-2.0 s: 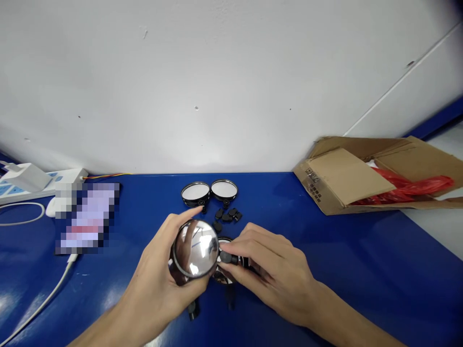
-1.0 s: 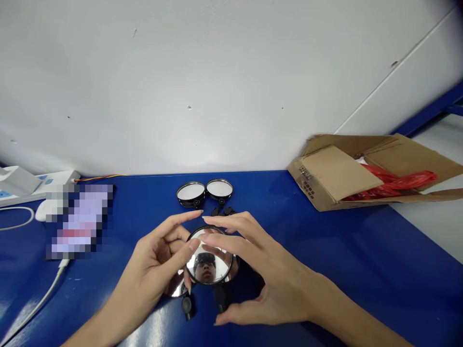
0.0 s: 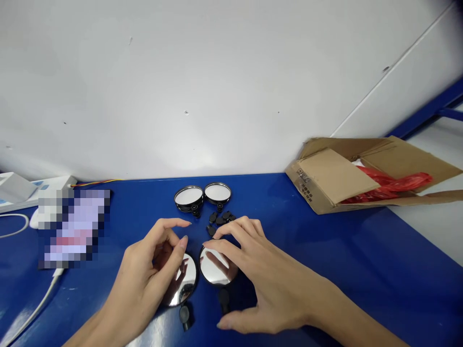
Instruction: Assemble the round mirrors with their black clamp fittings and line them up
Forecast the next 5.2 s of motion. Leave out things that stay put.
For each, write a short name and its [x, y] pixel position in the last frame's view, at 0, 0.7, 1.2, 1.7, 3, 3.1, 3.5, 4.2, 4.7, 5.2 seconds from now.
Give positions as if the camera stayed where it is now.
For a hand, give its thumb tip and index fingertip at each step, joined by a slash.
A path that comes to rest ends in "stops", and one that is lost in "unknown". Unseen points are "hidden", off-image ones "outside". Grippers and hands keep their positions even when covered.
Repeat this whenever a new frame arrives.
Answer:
round black-rimmed mirror: [218, 192] [218, 192] [218, 192] [229, 190] [171, 233] [171, 235] [172, 235] [180, 251] [182, 264] [181, 260]
small black clamp fitting: hidden hidden hidden hidden [227, 216] [228, 217] [241, 222] [223, 252] [221, 263] [219, 264]
left hand: [192, 236]/[187, 225] [190, 237]/[188, 224] [192, 241]/[189, 224] [192, 239]/[189, 223] [192, 241]/[173, 209] [193, 241]/[173, 210] [194, 243]/[172, 212] [203, 258]/[183, 223] [202, 267]/[185, 233] [208, 266]/[184, 233]
right hand: [223, 336]/[207, 255] [223, 228]/[215, 207] [225, 216]/[216, 207] [240, 200]/[233, 197] [240, 220]/[231, 220] [240, 221]/[230, 222] [240, 225]/[239, 226] [217, 260]/[212, 249] [215, 272]/[211, 260] [212, 272]/[208, 261]

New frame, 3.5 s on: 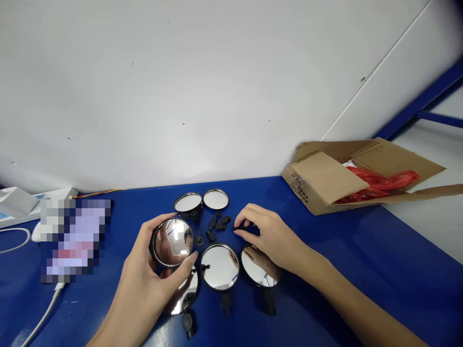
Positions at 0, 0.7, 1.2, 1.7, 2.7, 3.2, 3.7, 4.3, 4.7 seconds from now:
round black-rimmed mirror: [173, 242] [181, 257] [184, 270] [182, 266] [177, 248] [173, 284] [171, 291] [176, 287] [175, 288]
small black clamp fitting: [239, 227] [223, 257] [221, 267] [219, 269] [204, 266] [188, 322] [184, 328] [190, 323] [188, 325]
left hand: [195, 250]/[172, 219] [203, 264]/[183, 230] [203, 273]/[186, 239] [209, 271]/[184, 240] [187, 264]/[183, 223] [159, 320]/[184, 253] [151, 313]/[175, 248] [168, 317]/[189, 264] [163, 323]/[188, 260]
right hand: [239, 229]/[238, 231] [217, 264]/[212, 254] [215, 277]/[211, 266] [213, 277]/[209, 267] [219, 261]/[210, 255] [237, 224]/[225, 225] [245, 219]/[234, 222] [246, 222]/[235, 224] [242, 222]/[232, 223]

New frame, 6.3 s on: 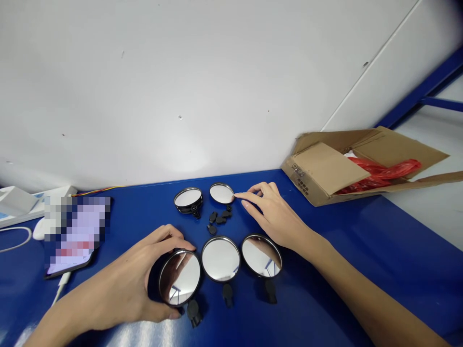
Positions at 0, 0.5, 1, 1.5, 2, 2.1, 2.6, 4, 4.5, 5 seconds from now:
round black-rimmed mirror: [222, 194] [236, 191] [243, 188] [242, 194] [245, 194] [244, 191] [228, 195] [173, 251] [174, 262] [176, 264]
small black clamp fitting: [226, 214] [226, 214] [226, 214] [226, 214] [226, 214] [226, 214] [226, 214] [231, 213] [216, 250] [218, 257]
left hand: [173, 309]/[194, 255] [174, 310]/[195, 254] [170, 310]/[193, 252] [170, 307]/[195, 254] [172, 283]/[180, 227] [175, 250]/[180, 218] [180, 255]/[192, 212] [203, 257]/[176, 223] [199, 264]/[178, 232] [203, 269]/[180, 235]
right hand: [246, 201]/[235, 196] [254, 198]/[248, 190] [247, 203]/[243, 193] [248, 205]/[250, 202] [248, 203]/[254, 204] [247, 200]/[254, 201] [242, 213]/[249, 210] [231, 218]/[226, 215] [216, 256]/[209, 244] [219, 260]/[212, 255]

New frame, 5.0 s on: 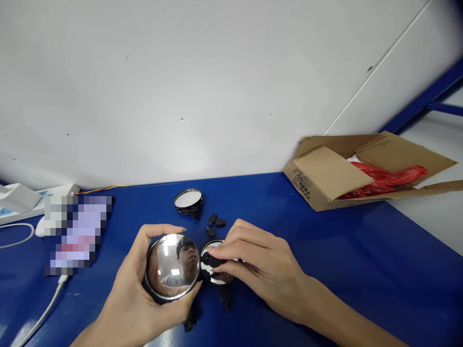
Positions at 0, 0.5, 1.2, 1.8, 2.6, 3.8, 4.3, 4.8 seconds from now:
round black-rimmed mirror: [174, 266] [175, 263] [177, 258] [170, 283] [173, 278] stops
round black-rimmed mirror: [188, 199] [188, 199] [188, 199] [188, 199] [188, 199] [188, 198] [213, 217] [197, 241]
small black clamp fitting: [216, 260] [212, 262] [207, 269] [187, 316] [187, 311] stops
left hand: [200, 272]/[178, 236] [201, 276]/[184, 234] [186, 280]/[188, 218] [162, 326]/[189, 239] [163, 311]/[191, 238] [175, 238]/[183, 206] [187, 263]/[210, 235] [186, 266]/[194, 241]
right hand: [217, 263]/[209, 257] [212, 266]/[208, 259] [211, 279]/[209, 259] [230, 243]/[220, 249] [230, 233]/[222, 241] [229, 231]/[221, 230] [219, 240]/[228, 257] [223, 252]/[227, 273]

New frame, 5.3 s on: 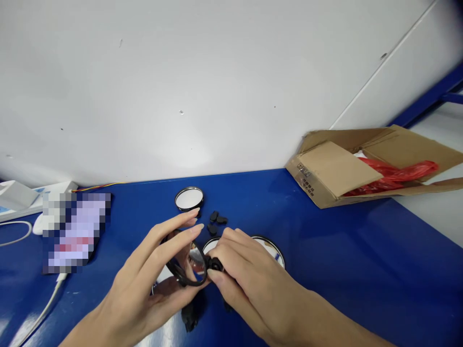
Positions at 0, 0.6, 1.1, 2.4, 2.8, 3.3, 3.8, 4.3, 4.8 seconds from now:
round black-rimmed mirror: [186, 258] [171, 243] [171, 243] [175, 262] [182, 264] [182, 265] [188, 240] [190, 250] [206, 271]
small black clamp fitting: [221, 220] [220, 219] [239, 216] [212, 249] [216, 253] [218, 258] [220, 255] [214, 287] [219, 319]
left hand: [189, 266]/[198, 230] [181, 249]/[178, 213] [184, 248]/[177, 209] [188, 265]/[194, 232] [202, 275]/[199, 235] [206, 288]/[199, 226] [192, 250]/[184, 204] [190, 249]/[188, 209] [190, 255]/[188, 213]
right hand: [215, 268]/[214, 285] [236, 225]/[214, 217] [241, 216]/[238, 217] [220, 251]/[217, 250] [218, 261]/[215, 253] [217, 264]/[211, 256] [217, 266]/[217, 252] [207, 317]/[212, 241] outside/[194, 237]

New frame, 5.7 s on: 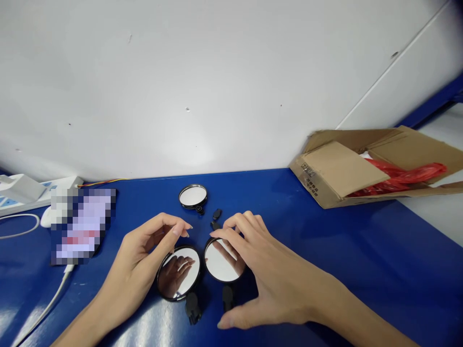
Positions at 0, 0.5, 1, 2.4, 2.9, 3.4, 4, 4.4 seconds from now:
round black-rimmed mirror: [193, 196] [193, 196] [193, 196] [193, 196] [193, 196] [193, 196] [190, 196] [184, 195]
small black clamp fitting: [229, 297] [229, 291] [228, 288] [229, 285] [228, 284] [229, 291] stops
left hand: [183, 226]/[186, 233] [184, 226]/[188, 240] [183, 225]/[180, 234] [181, 220]/[184, 225] [181, 227]/[167, 238] [174, 216]/[177, 214] [175, 216]/[174, 221] [186, 230]/[171, 187]
right hand: [220, 330]/[212, 244] [220, 329]/[214, 250] [217, 314]/[214, 248] [217, 303]/[213, 249] [217, 299]/[212, 246] [204, 209]/[198, 194] [199, 202]/[191, 195] [201, 204]/[192, 199]

